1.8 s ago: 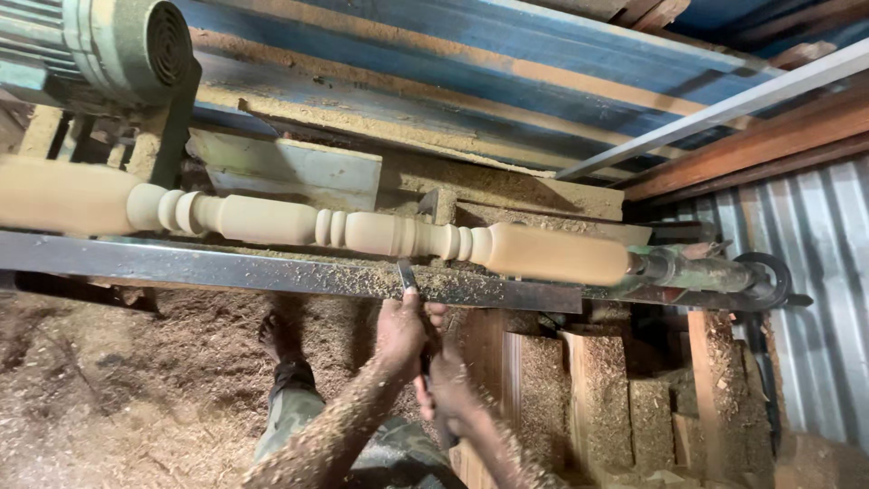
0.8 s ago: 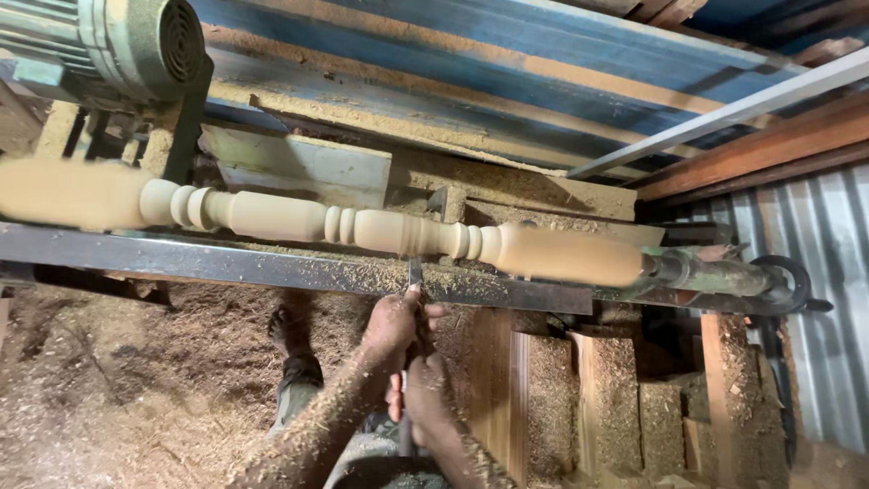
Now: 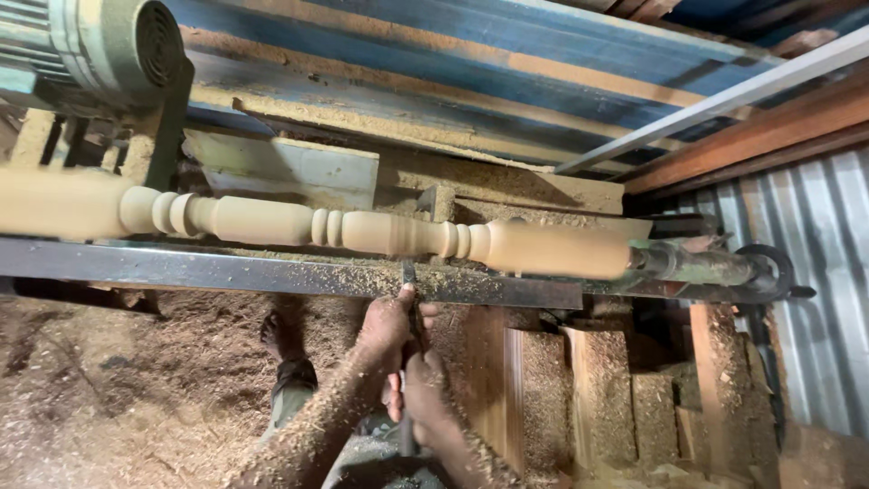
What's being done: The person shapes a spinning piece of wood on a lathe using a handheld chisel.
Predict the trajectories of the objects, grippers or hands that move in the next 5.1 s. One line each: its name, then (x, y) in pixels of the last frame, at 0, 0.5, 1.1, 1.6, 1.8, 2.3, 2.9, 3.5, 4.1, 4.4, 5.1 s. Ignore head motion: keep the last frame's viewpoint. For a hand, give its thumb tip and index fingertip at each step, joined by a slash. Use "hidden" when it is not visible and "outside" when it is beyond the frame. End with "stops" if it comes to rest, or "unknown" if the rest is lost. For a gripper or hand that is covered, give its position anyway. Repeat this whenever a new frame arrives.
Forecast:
long metal woodturning chisel: (409, 356) (428, 351) (412, 359) (407, 353) (406, 352) (435, 350) (407, 357) (394, 359) (339, 354) (209, 354) (216, 342)
left hand: (402, 289)/(421, 298) (411, 287)/(433, 305) (415, 296)/(432, 310) (410, 290)/(427, 307) (417, 291)/(433, 314) (415, 287)/(440, 305) (392, 297)/(416, 313) (396, 293)/(416, 321) (320, 295)/(347, 303) (213, 286)/(235, 300) (204, 278)/(230, 301)
right hand: (409, 344)/(396, 363) (433, 347)/(417, 369) (416, 350)/(399, 358) (406, 344)/(385, 371) (408, 345)/(391, 368) (439, 337)/(425, 374) (413, 354)/(397, 390) (393, 355)/(377, 379) (341, 347)/(333, 372) (205, 349)/(188, 366) (223, 341)/(202, 376)

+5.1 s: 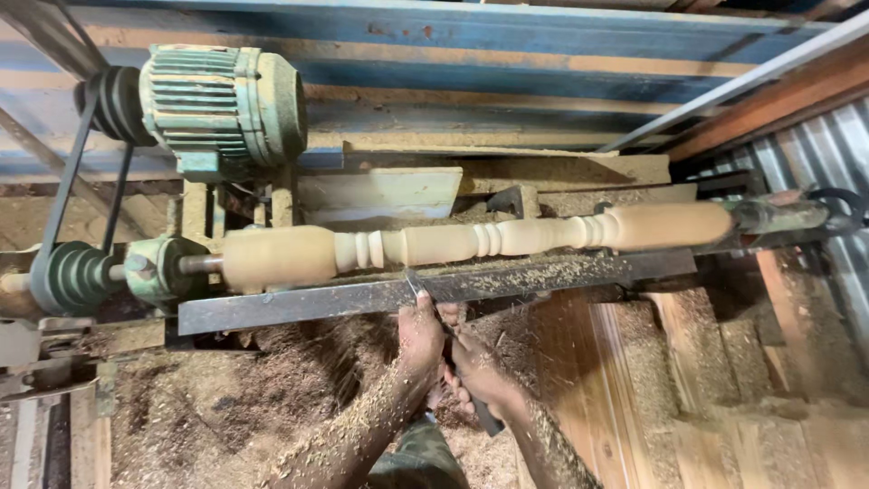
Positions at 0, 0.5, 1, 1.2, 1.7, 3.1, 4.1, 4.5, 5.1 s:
long metal woodturning chisel: (447, 345) (414, 354) (444, 344) (413, 359) (437, 353) (420, 358) (439, 352) (444, 342) (447, 348)
left hand: (422, 293)/(447, 308) (416, 298)/(433, 314) (419, 292)/(435, 307) (412, 298)/(429, 311) (419, 297)/(441, 312) (413, 296)/(432, 312) (428, 292)/(449, 313) stops
right hand: (451, 343)/(441, 375) (414, 356)/(403, 364) (445, 346)/(435, 379) (414, 361)/(404, 367) (436, 354)/(424, 357) (417, 357)/(408, 361) (439, 351)/(424, 370) (441, 342)/(429, 354) (454, 351)/(437, 380)

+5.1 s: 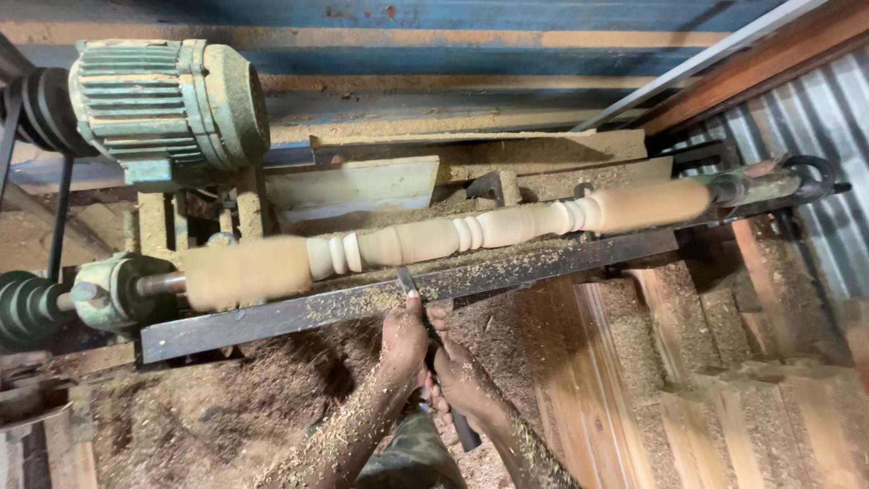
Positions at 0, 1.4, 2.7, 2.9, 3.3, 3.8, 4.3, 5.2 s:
long metal woodturning chisel: (433, 350) (403, 357) (446, 351) (459, 340) (428, 354) (443, 350) (427, 356) (427, 346)
left hand: (409, 295)/(433, 310) (390, 299)/(413, 310) (426, 294)/(449, 310) (427, 293)/(442, 303) (415, 299)/(438, 310) (421, 297)/(444, 307) (407, 297)/(428, 304) (398, 293)/(433, 303)
right hand: (440, 352)/(425, 383) (398, 351)/(385, 371) (449, 347)/(439, 367) (462, 339)/(454, 366) (428, 351)/(413, 368) (448, 340)/(436, 371) (423, 349)/(413, 363) (427, 339)/(417, 358)

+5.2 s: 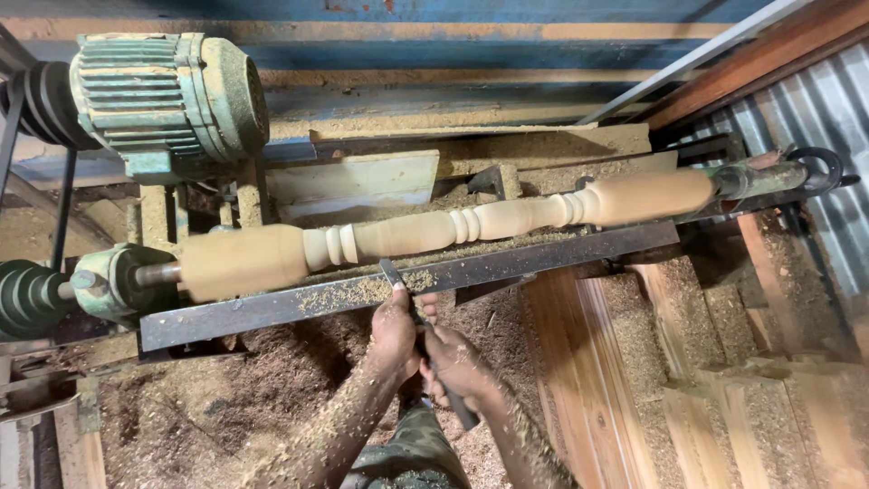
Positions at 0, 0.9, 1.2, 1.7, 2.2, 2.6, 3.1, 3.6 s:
long metal woodturning chisel: (424, 341) (439, 346) (433, 348) (466, 337) (444, 351) (452, 345) (413, 356) (420, 347)
left hand: (396, 288)/(430, 298) (417, 292)/(443, 297) (432, 289)/(452, 301) (439, 283)/(459, 296) (430, 292)/(450, 301) (426, 290)/(452, 302) (397, 294)/(421, 301) (393, 294)/(419, 301)
right hand: (424, 334)/(414, 353) (437, 346)/(427, 356) (431, 348)/(416, 363) (472, 331)/(466, 364) (443, 343)/(432, 359) (455, 337)/(448, 369) (409, 343)/(397, 366) (424, 340)/(410, 373)

